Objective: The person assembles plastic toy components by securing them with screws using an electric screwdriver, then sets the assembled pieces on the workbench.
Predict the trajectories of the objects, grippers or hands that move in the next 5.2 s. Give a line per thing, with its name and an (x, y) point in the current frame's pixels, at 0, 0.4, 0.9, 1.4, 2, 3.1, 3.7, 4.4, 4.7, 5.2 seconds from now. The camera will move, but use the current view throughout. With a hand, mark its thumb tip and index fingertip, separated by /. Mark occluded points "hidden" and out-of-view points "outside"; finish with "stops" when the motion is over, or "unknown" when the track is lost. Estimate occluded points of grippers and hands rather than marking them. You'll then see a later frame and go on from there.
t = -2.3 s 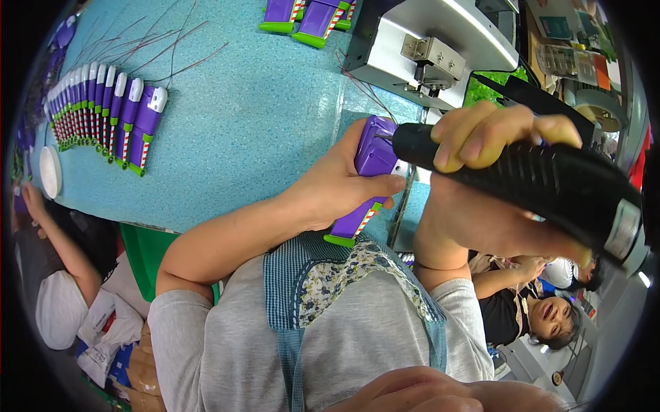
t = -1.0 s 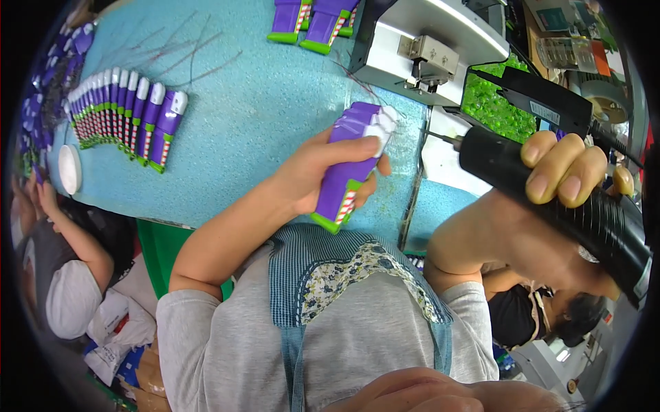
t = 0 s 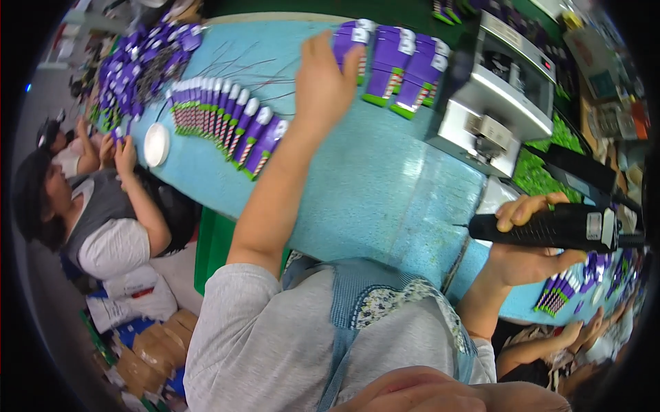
black electric screwdriver: (547, 227) (532, 219) (528, 223) (524, 215) (524, 223) (494, 196) (586, 162) (542, 222) (576, 179) (546, 230)
bunch of purple toy wings: (351, 49) (347, 72) stops
bunch of purple toy wings: (256, 141) (267, 131) (300, 157) (312, 165) (312, 175) (397, 228) (420, 208) (427, 220) (428, 214) (429, 213)
left hand: (362, 54)/(328, 37) (284, 155)/(255, 122) (306, 147)/(272, 118) (305, 136)/(284, 104) (318, 182)/(307, 155) (386, 256)/(430, 219) (440, 197)/(438, 176) (450, 224)/(451, 193) (451, 212)/(447, 189) (450, 227)/(448, 180)
right hand: (585, 268)/(552, 187) (577, 251)/(536, 179) (574, 253)/(532, 182) (572, 247)/(528, 176) (569, 259)/(526, 181) (420, 218)/(464, 184) (619, 249)/(593, 119) (573, 305)/(548, 165) (620, 281)/(602, 127) (574, 320)/(556, 182)

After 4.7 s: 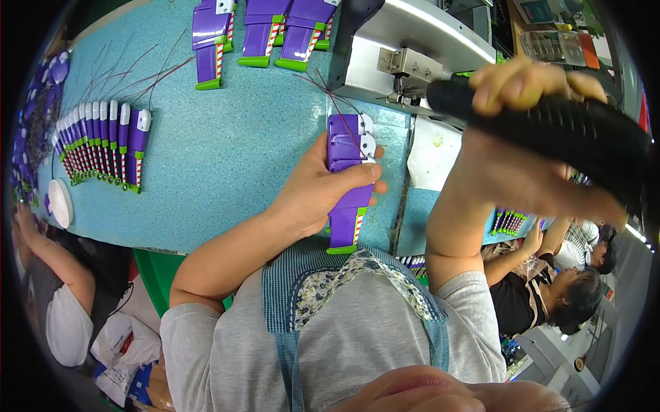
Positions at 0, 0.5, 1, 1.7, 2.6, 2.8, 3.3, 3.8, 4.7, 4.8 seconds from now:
black electric screwdriver: (547, 126) (517, 195) (524, 146) (504, 197) (509, 172) (503, 166) (544, 115) (505, 181) (529, 128) (524, 176)
bunch of purple toy wings: (351, 180) (351, 179) (350, 172) (347, 170) (363, 187) (365, 188) (365, 184) (366, 187) (363, 176) (366, 176)
left hand: (378, 171)/(366, 142) (382, 188)/(365, 132) (381, 166)/(360, 132) (375, 177)/(356, 131) (393, 205)/(382, 149) (390, 206)/(382, 153) (395, 194)/(384, 146) (396, 191)/(381, 145) (393, 170)/(374, 143) (396, 172)/(378, 146)
right hand: (605, 238)/(591, 74) (561, 286)/(532, 139) (591, 241)/(554, 78) (546, 304)/(503, 138) (566, 269)/(530, 108) (557, 256)/(505, 107) (601, 210)/(573, 71) (558, 271)/(519, 123) (594, 214)/(560, 85) (589, 273)/(571, 127)

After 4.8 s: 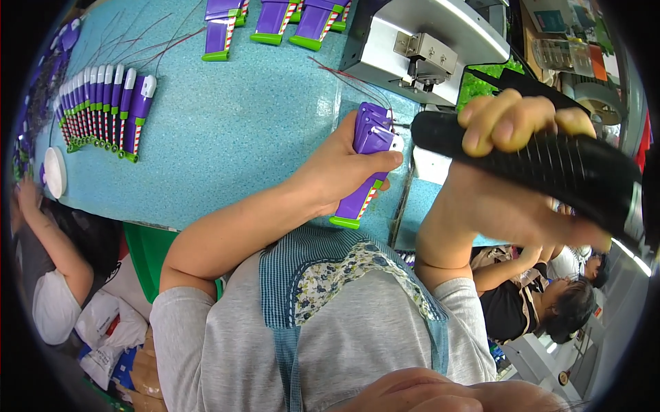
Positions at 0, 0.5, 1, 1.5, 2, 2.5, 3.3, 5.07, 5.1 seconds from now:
black electric screwdriver: (536, 163) (516, 180) (546, 189) (524, 174) (507, 159) (499, 165) (499, 163) (560, 118) (555, 104)
bunch of purple toy wings: (369, 163) (370, 166) (318, 152) (317, 12) (304, 61) stops
bunch of purple toy wings: (129, 111) (129, 111) (129, 111) (129, 111) (117, 107) (171, 139) (178, 171) (358, 162) (358, 163)
left hand: (402, 159)/(384, 133) (400, 162)/(384, 128) (295, 123)/(356, 140) outside (163, 107)/(115, 92) (177, 98)/(143, 77) (197, 160)/(181, 124) (389, 152)/(370, 130) (391, 154)/(370, 132)
right hand: (596, 268)/(584, 111) (554, 307)/(534, 111) (584, 256)/(579, 137) (565, 229)/(535, 124) (563, 207)/(516, 110) (560, 210)/(508, 110) (554, 205)/(497, 111) (614, 215)/(579, 55) (620, 206)/(583, 52)

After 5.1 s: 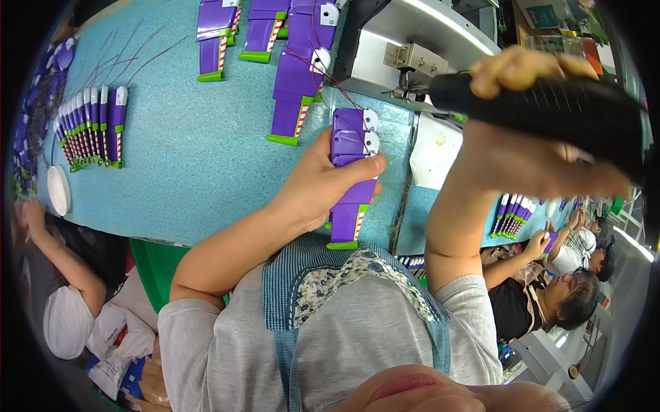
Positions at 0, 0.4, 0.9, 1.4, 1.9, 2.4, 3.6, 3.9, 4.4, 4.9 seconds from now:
black electric screwdriver: (547, 109) (537, 92) (515, 196) (538, 117) (511, 205) (517, 171) (541, 128) (531, 167) (496, 180) (524, 140)
left hand: (385, 166)/(365, 143) (381, 185)/(368, 133) (379, 188)/(364, 130) (385, 170)/(363, 140) (381, 180)/(363, 136) (376, 182)/(360, 138) (384, 197)/(369, 149) (390, 195)/(377, 151) (389, 193)/(374, 146) (390, 179)/(371, 143)
right hand: (616, 207)/(574, 54) (611, 196)/(564, 40) (557, 281)/(523, 137) (613, 221)/(578, 62) (570, 303)/(538, 153) (583, 263)/(542, 110) (607, 233)/(589, 79) (590, 266)/(571, 114) (554, 272)/(514, 116) (593, 239)/(568, 93)

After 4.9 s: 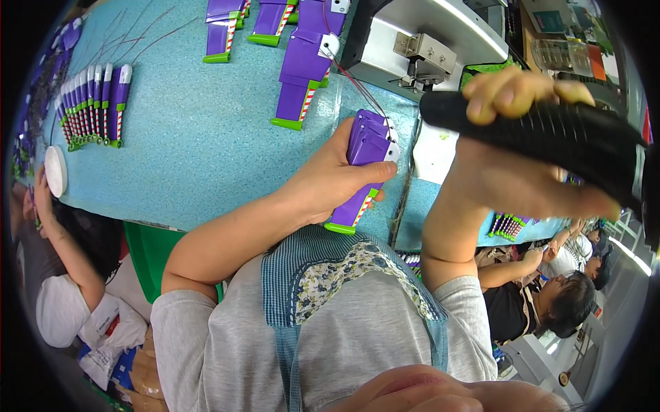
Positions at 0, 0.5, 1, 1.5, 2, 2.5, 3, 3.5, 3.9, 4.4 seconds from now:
black electric screwdriver: (536, 132) (514, 186) (558, 195) (528, 178) (514, 167) (505, 161) (502, 163) (533, 143) (557, 108) (531, 193)
bunch of purple toy wings: (365, 170) (368, 173) (327, 167) (251, 2) (250, 41) stops
bunch of purple toy wings: (110, 104) (110, 104) (110, 104) (110, 104) (93, 94) (151, 124) (153, 134) (175, 149) (306, 176) (356, 177)
left hand: (397, 169)/(379, 132) (400, 172)/(381, 132) (321, 152)/(361, 179) outside (139, 77)/(104, 70) (163, 88)/(135, 74) (166, 123)/(154, 95) (196, 152)/(173, 121) (331, 192)/(323, 130) (387, 183)/(376, 139)
right hand: (599, 237)/(580, 87) (561, 287)/(534, 129) (597, 266)/(605, 163) (567, 220)/(541, 137) (564, 201)/(523, 120) (561, 198)/(512, 110) (555, 199)/(506, 115) (581, 204)/(543, 88) (592, 204)/(583, 61) (557, 303)/(550, 138)

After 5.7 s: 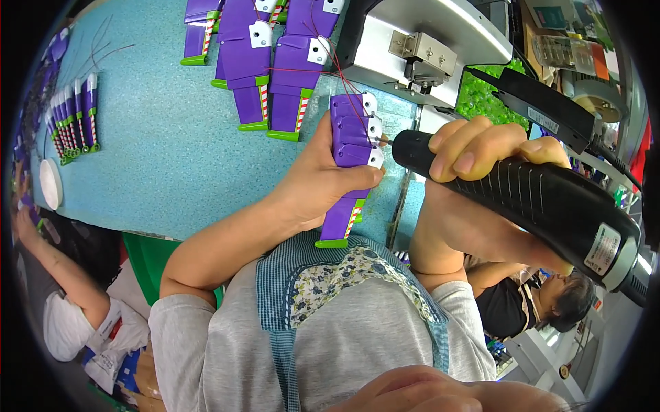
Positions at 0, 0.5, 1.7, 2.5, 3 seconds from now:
black electric screwdriver: (521, 193) (552, 114) (568, 180) (580, 112) (545, 180)
bunch of purple toy wings: (352, 168) (355, 162) (341, 163) (352, 175) (358, 185)
left hand: (382, 176)/(366, 118) (389, 147)/(369, 124) (373, 172)/(358, 120) (382, 187)/(369, 131) (388, 202)/(378, 136)
right hand: (558, 291)/(550, 144) (635, 228)/(592, 66) unknown

